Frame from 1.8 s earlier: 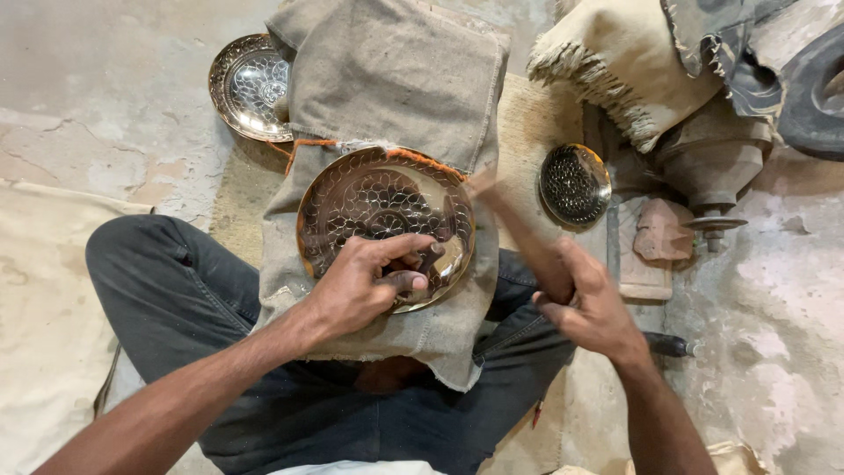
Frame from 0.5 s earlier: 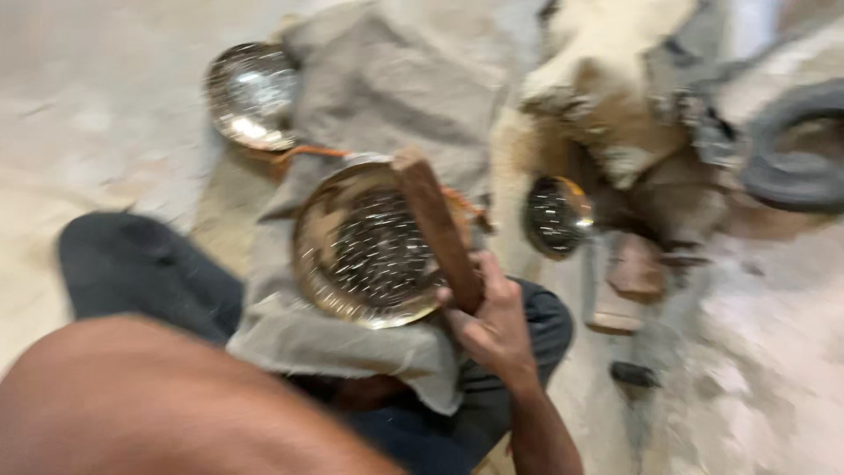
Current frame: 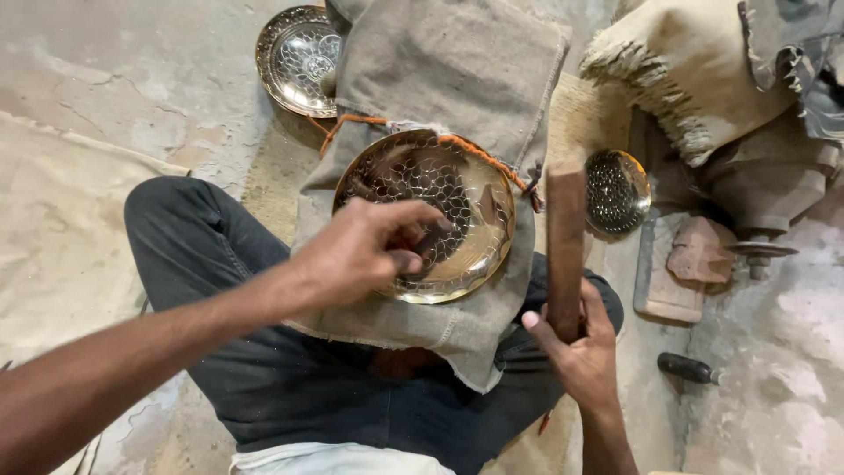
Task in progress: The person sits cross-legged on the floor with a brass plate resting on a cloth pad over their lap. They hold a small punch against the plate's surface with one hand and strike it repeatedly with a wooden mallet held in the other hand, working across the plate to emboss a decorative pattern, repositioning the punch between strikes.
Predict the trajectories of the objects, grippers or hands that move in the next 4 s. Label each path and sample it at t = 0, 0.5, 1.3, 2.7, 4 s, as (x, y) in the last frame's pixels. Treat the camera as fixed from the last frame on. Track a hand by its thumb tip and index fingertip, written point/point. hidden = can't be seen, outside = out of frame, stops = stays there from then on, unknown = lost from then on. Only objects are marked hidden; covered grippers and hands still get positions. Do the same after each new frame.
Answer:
wooden mallet stick: (566, 253) (521, 323) (508, 328) (562, 303) (523, 319)
small dark metal punch: (429, 237) (432, 257) (434, 254) (445, 259) (441, 252)
left hand: (419, 269)/(449, 229) (411, 279)/(442, 239) (420, 275)/(447, 234) (431, 283)/(456, 243) (429, 278)/(448, 236)
right hand: (526, 319)/(556, 282) (522, 371)/(519, 347) (520, 370)/(524, 348) (549, 358)/(543, 336) (519, 377)/(516, 351)

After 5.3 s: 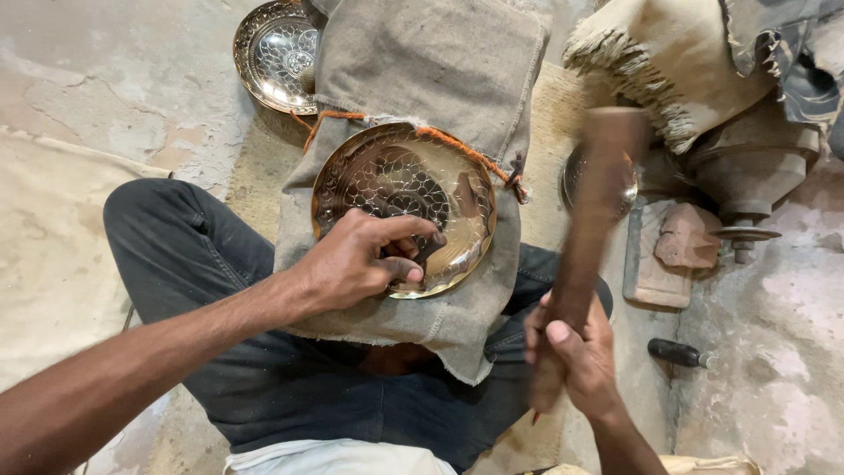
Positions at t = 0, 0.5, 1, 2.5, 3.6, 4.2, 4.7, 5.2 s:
wooden mallet stick: (583, 257) (520, 298) (514, 287) (496, 260) (526, 285) (519, 260) (499, 109) (609, 80)
small dark metal punch: (429, 247) (428, 246) (431, 245) (437, 251) (441, 250) (433, 245) (330, 92) (373, 110)
orange and white cord: (413, 125) (413, 125) (413, 125) (413, 125) (413, 125) (413, 125) (366, 123) (445, 122)
left hand: (420, 275)/(439, 232) (422, 270)/(439, 230) (423, 272)/(439, 230) (428, 273)/(448, 234) (431, 271)/(450, 232) (423, 256)/(445, 219) (333, 120)/(339, 80) (364, 128)/(384, 95)
right hand: (541, 330)/(534, 311) (510, 342)/(510, 315) (510, 346)/(506, 322) (521, 331)/(518, 307) (521, 352)/(517, 324) (533, 333)/(534, 308) (505, 187)/(538, 153) (526, 167)/(556, 110)

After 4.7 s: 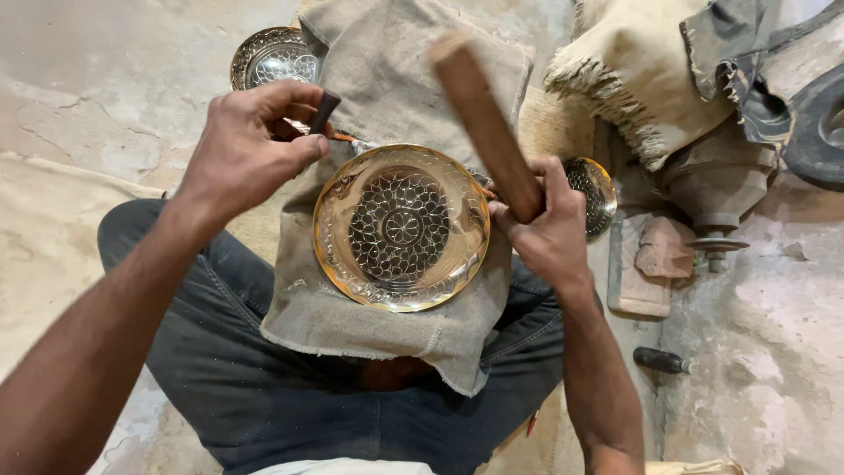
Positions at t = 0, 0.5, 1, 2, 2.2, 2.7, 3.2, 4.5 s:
wooden mallet stick: (485, 129) (588, 104) (558, 174) (500, 291) (500, 299) (509, 277) (546, 263) (495, 263)
small dark metal punch: (323, 113) (364, 130) (328, 164) (425, 273) (425, 274) (427, 266) (427, 264) (430, 269)
orange and white cord: (359, 142) (435, 142) (415, 199) (402, 195) stops
left hand: (325, 140)/(331, 102) (355, 147)/(375, 116) (334, 199)/(344, 156) (415, 297)/(438, 251) (414, 298)/(438, 253) (420, 293)/(440, 248) (418, 291)/(435, 245) (420, 293)/(440, 254)
right hand: (493, 203)/(523, 171) (513, 184)/(540, 131) (532, 265)/(564, 237) (531, 349)/(535, 298) (538, 361)/(538, 306) (540, 343)/(538, 291) (529, 345)/(534, 294) (520, 335)/(527, 286)

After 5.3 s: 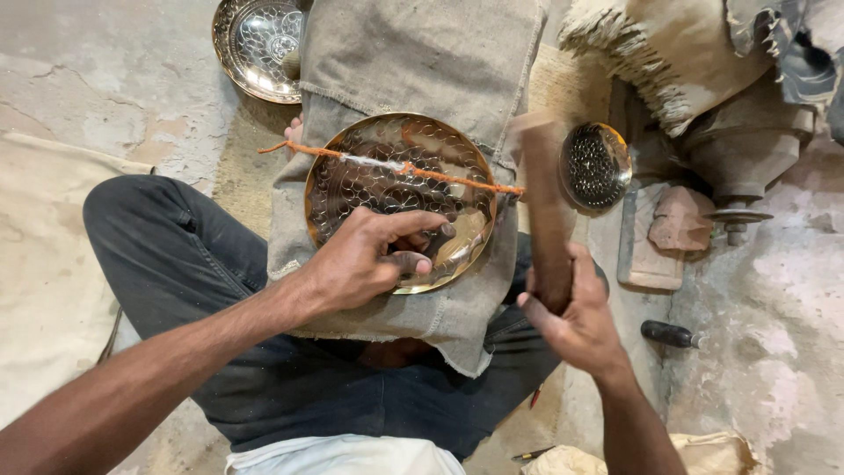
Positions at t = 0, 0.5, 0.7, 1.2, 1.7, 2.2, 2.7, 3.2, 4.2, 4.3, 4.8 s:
wooden mallet stick: (545, 215) (551, 216) (540, 215) (506, 229) (485, 236) (497, 223) (516, 220) (536, 212) (509, 268) (531, 259) (603, 197)
right hand: (525, 309)/(531, 262) (529, 308)/(531, 263) (528, 311)/(528, 260) (536, 304)/(538, 245) (540, 300)/(533, 239) (546, 299)/(540, 245) (547, 300)/(539, 244) (540, 303)/(538, 246) (552, 331)/(553, 274) (564, 317)/(564, 264) (576, 286)/(574, 244)

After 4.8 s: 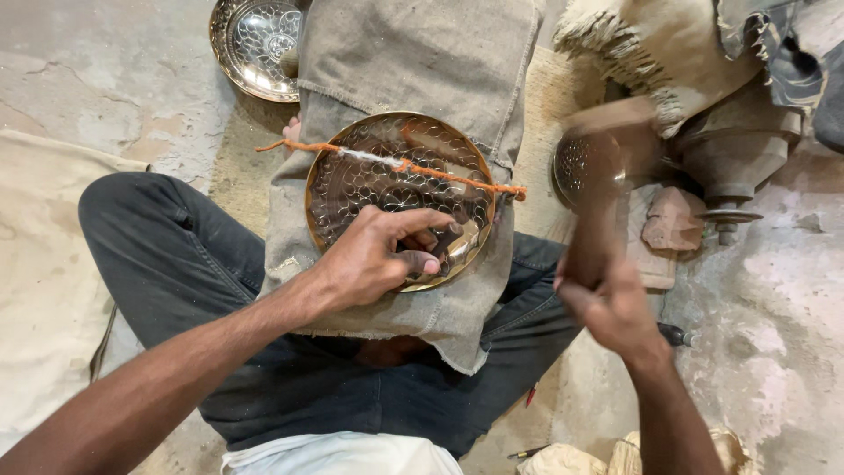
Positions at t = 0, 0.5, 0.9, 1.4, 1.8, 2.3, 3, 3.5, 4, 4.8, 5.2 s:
wooden mallet stick: (597, 198) (511, 236) (559, 226) (514, 239) (511, 246) (514, 162) (523, 238) (565, 247) (541, 237) (544, 239) (513, 249)
small dark metal punch: (444, 240) (440, 239) (442, 236) (442, 237) (443, 238) (399, 197) (432, 244) (431, 249) (423, 240) stops
left hand: (437, 264)/(454, 222) (438, 262)/(450, 220) (438, 262)/(448, 224) (436, 260)/(451, 219) (435, 262)/(450, 224) (405, 236)/(411, 188) (415, 269)/(440, 230) (412, 273)/(440, 232) (416, 270)/(434, 224) stops
right hand: (571, 285)/(569, 244) (564, 280)/(564, 241) (565, 288)/(563, 250) (559, 293)/(566, 248) (563, 297)/(559, 249) (500, 241)/(524, 207) (497, 309)/(522, 258) (525, 321)/(536, 284) (530, 311)/(538, 266) (531, 318)/(539, 275) (531, 318)/(535, 274)

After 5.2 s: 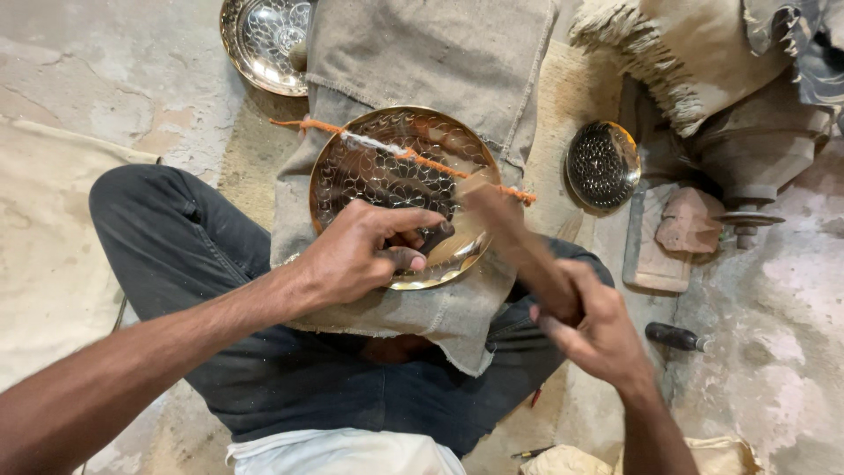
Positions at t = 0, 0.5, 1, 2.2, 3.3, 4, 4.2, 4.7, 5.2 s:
wooden mallet stick: (522, 248) (538, 237) (588, 192) (500, 236) (566, 211) (549, 234) (541, 243) (596, 190) (577, 198)
left hand: (423, 264)/(443, 216) (425, 265)/(446, 219) (428, 260)/(441, 215) (430, 256)/(441, 213) (432, 264)/(448, 221) (440, 267)/(458, 222) (434, 266)/(457, 228) (438, 265)/(451, 220) (436, 262)/(451, 219)
right hand: (539, 318)/(544, 273) (525, 319)/(532, 276) (534, 284)/(547, 243) (547, 297)/(545, 248) (533, 303)/(545, 263) (533, 301)/(560, 259) (541, 300)/(552, 255) (545, 277)/(571, 236) (548, 291)/(557, 249)

